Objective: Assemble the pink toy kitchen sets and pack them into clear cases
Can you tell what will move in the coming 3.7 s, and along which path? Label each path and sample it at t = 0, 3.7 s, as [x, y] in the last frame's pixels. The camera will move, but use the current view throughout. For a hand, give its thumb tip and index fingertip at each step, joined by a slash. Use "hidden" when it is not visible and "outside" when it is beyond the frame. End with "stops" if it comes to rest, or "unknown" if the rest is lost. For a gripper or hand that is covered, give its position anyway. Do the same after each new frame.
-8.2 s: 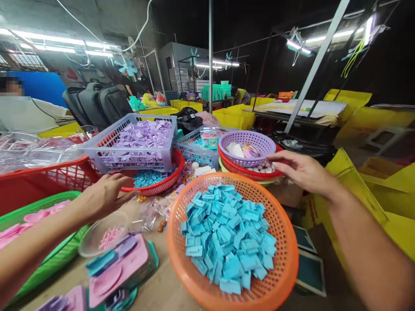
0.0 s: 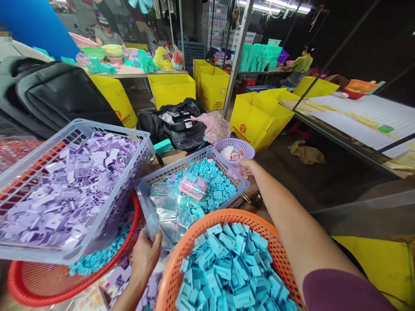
round purple basket: [233, 151] [149, 237]
blue-gray crate of teal parts: [193, 192] [159, 233]
left hand: [160, 231]/[156, 236] outside
right hand: [235, 161]/[238, 165] outside

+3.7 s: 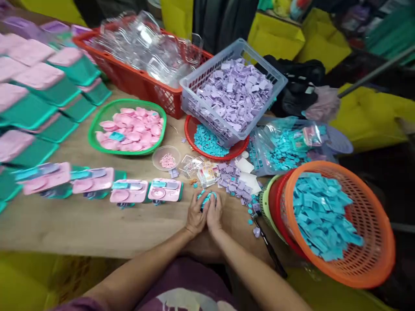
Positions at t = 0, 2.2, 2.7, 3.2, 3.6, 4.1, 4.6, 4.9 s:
pile of teal plastic pieces: [207, 200] [208, 202] [205, 202] [192, 231] stops
teal oval toy piece: hidden hidden hidden hidden hidden hidden [167, 220] [163, 207]
left hand: [208, 202]/[211, 193] [196, 213]/[201, 200] [193, 209]/[201, 198] [189, 209]/[197, 205] [179, 223]/[185, 218] [179, 223]/[182, 223] [165, 224]/[170, 217] [161, 210]/[165, 203]

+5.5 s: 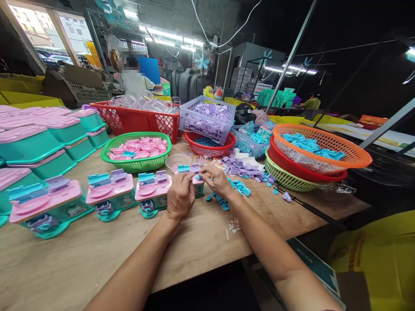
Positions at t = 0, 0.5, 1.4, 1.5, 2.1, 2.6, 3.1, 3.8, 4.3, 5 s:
left hand: [191, 182]/[195, 173] [190, 180]/[191, 169] [190, 186]/[195, 176] [196, 189]/[199, 176] [223, 207]/[226, 204] [213, 179]/[210, 181] [193, 173]/[199, 172] [193, 177]/[198, 176] [198, 199]/[204, 192] [161, 202]/[164, 197]
right hand: [199, 174]/[199, 176] [193, 176]/[195, 177] [194, 176]/[196, 177] [199, 176]/[198, 176] [227, 211]/[229, 205] [215, 185]/[210, 176] [199, 176]/[194, 171] [200, 176]/[193, 172] [207, 196]/[207, 193] [166, 198]/[162, 196]

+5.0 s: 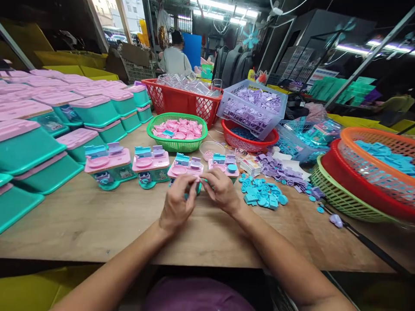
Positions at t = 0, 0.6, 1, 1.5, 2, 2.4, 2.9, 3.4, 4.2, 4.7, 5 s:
pink and teal toy kitchen set: [185, 172] [182, 175] [182, 175] [186, 179] [190, 176] [194, 178] [193, 176] [191, 176] [191, 181] stops
small teal round toy piece: hidden hidden [189, 186] [193, 177] [196, 178] [199, 179] [199, 179] [199, 179] [199, 179] hidden hidden
teal oval toy piece: hidden hidden hidden hidden hidden hidden hidden hidden hidden [224, 181] [197, 177]
left hand: [197, 187]/[199, 183] [180, 202]/[181, 199] [186, 191]/[189, 188] [181, 182]/[180, 173] [195, 193]/[197, 176] [199, 196]/[199, 178] [197, 193]/[205, 176] [201, 194]/[206, 178] [210, 210]/[217, 203] [201, 192]/[205, 178] [199, 171]/[198, 169]
right hand: [201, 185]/[197, 182] [191, 204]/[186, 202] [194, 188]/[188, 185] [194, 176]/[193, 180] [198, 183]/[195, 182] [229, 189]/[224, 178] [258, 181]/[252, 178] [243, 189]/[244, 187] [250, 188]/[250, 186] [225, 179]/[226, 178] [198, 178]/[194, 168]

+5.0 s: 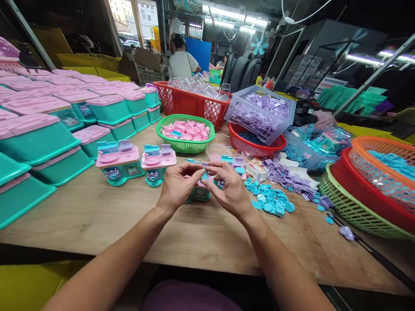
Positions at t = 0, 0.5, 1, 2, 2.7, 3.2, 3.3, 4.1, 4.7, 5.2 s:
pink and teal toy kitchen set: [232, 168] [232, 168] [232, 168] [232, 168] [232, 168] [249, 174] stops
pink and teal toy kitchen set: [198, 184] [200, 181] [199, 181] [196, 180] [198, 179] [233, 194] [235, 192] [229, 194] stops
teal oval toy piece: [240, 170] [240, 170] [240, 170] [240, 170] [240, 170] [257, 167] stops
teal oval toy piece: [205, 176] [205, 173] [205, 175] [206, 176] [225, 185] [240, 193] [241, 187] [237, 193] stops
teal oval toy piece: hidden hidden hidden hidden hidden hidden hidden hidden [201, 209] [148, 149]
left hand: [207, 171]/[205, 169] [196, 175]/[203, 169] [195, 176]/[205, 169] [195, 177]/[204, 170] [196, 187]/[204, 178] [229, 206]/[239, 193] [231, 202]/[241, 189] [253, 213]/[251, 209] [178, 218]/[187, 217] [107, 149]/[107, 158]
right hand: [205, 178]/[201, 168] [209, 178]/[205, 172] [210, 179]/[205, 174] [211, 182]/[204, 175] [205, 183]/[202, 178] [261, 184]/[256, 181] [264, 193]/[261, 189] [262, 201]/[264, 201] [202, 215]/[204, 214] [153, 141]/[148, 136]

